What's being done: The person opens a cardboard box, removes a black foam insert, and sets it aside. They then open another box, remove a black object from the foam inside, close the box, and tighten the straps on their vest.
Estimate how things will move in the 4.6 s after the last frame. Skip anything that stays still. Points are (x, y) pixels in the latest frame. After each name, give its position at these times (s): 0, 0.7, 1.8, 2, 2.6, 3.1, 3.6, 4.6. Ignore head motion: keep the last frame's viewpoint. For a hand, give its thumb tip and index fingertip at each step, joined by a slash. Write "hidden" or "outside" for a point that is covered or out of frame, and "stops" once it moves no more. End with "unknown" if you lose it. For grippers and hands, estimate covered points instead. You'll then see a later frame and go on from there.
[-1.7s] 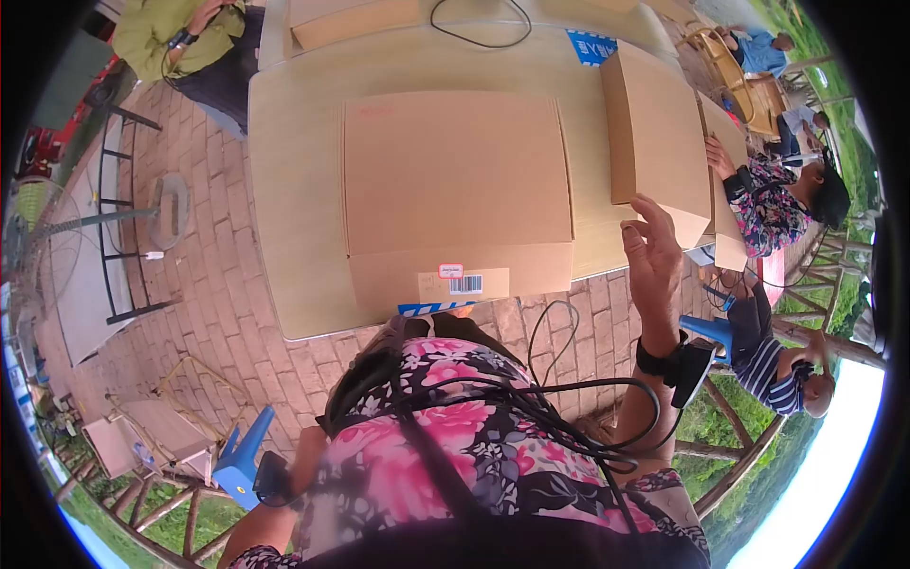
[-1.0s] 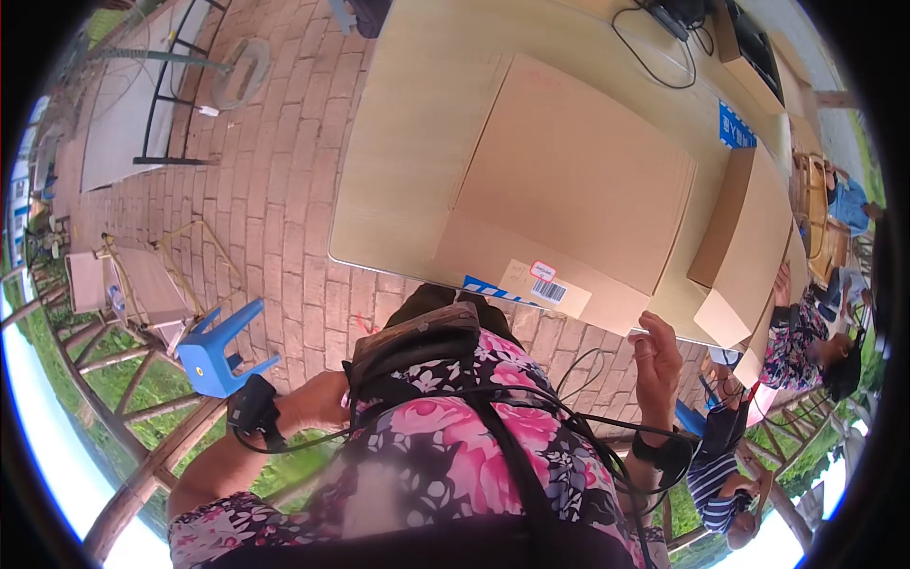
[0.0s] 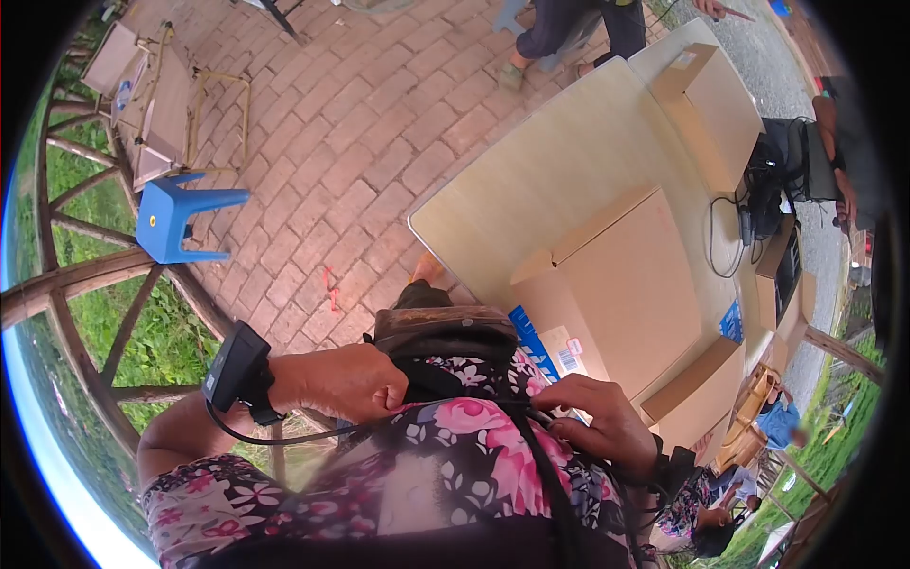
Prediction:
left hand: (382, 413)/(381, 411) (433, 393)/(452, 371) (491, 321)/(483, 298) (463, 288)/(440, 268) (347, 416)/(338, 400) (362, 419)/(343, 404) (369, 415)/(364, 403) (383, 389)/(398, 381)
right hand: (557, 428)/(542, 404) (547, 354)/(543, 349) (523, 338)/(512, 313) (541, 340)/(532, 318) (518, 377)/(505, 364) (517, 398)/(503, 381) (541, 427)/(533, 411) (588, 462)/(582, 456)

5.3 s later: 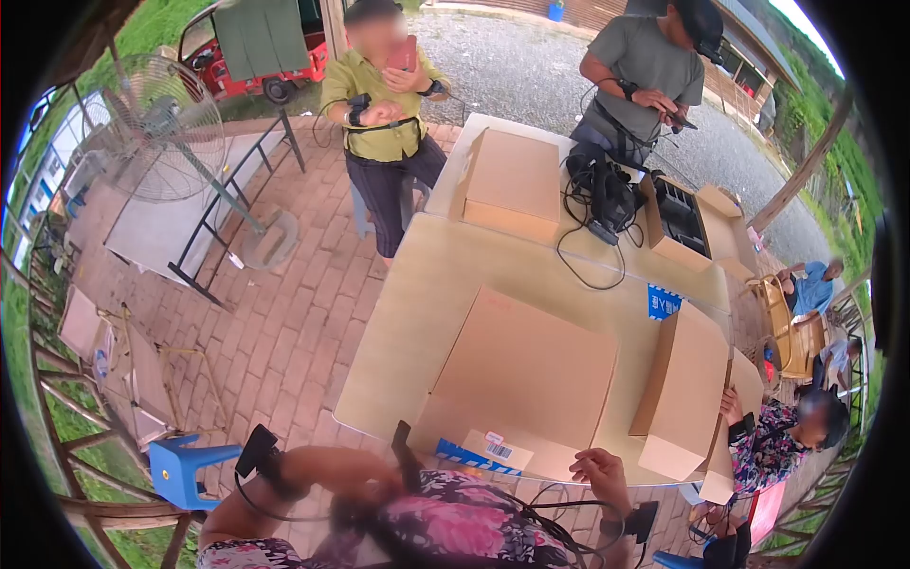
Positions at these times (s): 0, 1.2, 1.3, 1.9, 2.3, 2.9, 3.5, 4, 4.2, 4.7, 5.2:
closed cardboard box with barcode label: (523, 377) (528, 371) (528, 371) (501, 370) (500, 372) (515, 373) (544, 383) (535, 374) (532, 371) (529, 373) (532, 379)
left hand: (376, 500)/(394, 494) (448, 396)/(432, 370) (447, 397)/(432, 371) (420, 398)/(405, 389) (418, 411)/(405, 399) (436, 417)/(424, 407) (470, 433)/(463, 415) (465, 425)/(450, 401) (465, 417)/(446, 394) (458, 408)/(436, 391) (446, 388)/(428, 366)
right hand: (584, 459)/(578, 458) (590, 426)/(599, 418) (588, 426)/(598, 417) (562, 424)/(578, 412) (556, 422)/(584, 410) (578, 412)/(600, 401) (609, 416)/(615, 410) (588, 418)/(599, 412) (582, 415)/(599, 409) (581, 419)/(603, 410) (600, 392)/(616, 380)

